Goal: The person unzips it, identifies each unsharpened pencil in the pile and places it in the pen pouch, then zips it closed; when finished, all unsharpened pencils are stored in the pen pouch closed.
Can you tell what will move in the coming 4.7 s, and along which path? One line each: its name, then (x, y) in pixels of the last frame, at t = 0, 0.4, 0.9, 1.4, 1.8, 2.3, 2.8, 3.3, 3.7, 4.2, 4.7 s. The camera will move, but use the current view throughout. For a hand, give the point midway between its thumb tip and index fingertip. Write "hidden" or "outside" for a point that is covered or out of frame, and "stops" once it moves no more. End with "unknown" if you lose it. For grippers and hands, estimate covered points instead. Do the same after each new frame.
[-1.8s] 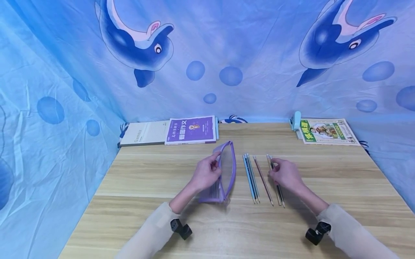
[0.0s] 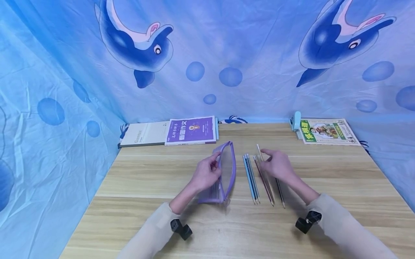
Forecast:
purple mesh zipper pen pouch: (222, 175) (221, 175) (221, 175) (221, 174) (221, 174) (221, 174) (222, 175) (219, 177) (216, 178) (215, 166) (211, 161)
yellow unsharpened pencil: (265, 172) (254, 165) (240, 157) (231, 164) (227, 166) (225, 168) hidden hidden hidden hidden hidden
left hand: (215, 162) (215, 161) (215, 161) (215, 160) (215, 160) (216, 160) (216, 160) (215, 166) (213, 169) (184, 163) (182, 171)
right hand: (259, 157) (253, 147) (241, 141) (232, 148) (228, 154) (225, 159) (226, 163) (235, 159) (234, 162) (233, 153) (229, 150)

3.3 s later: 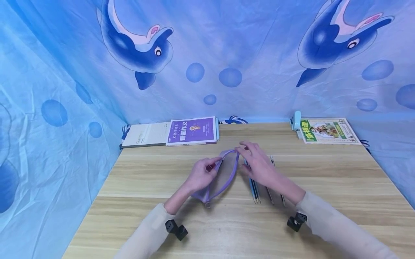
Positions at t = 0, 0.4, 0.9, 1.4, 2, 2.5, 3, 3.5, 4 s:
purple mesh zipper pen pouch: (219, 177) (216, 178) (215, 166) (211, 161) (214, 158) (217, 159) (218, 161) (210, 164) hidden
left hand: (216, 165) (213, 169) (185, 163) (183, 171) (182, 172) (183, 169) (183, 167) (176, 165) unknown
right hand: (235, 158) (234, 162) (233, 153) (229, 150) (170, 167) (177, 165) (189, 164) (219, 157) unknown

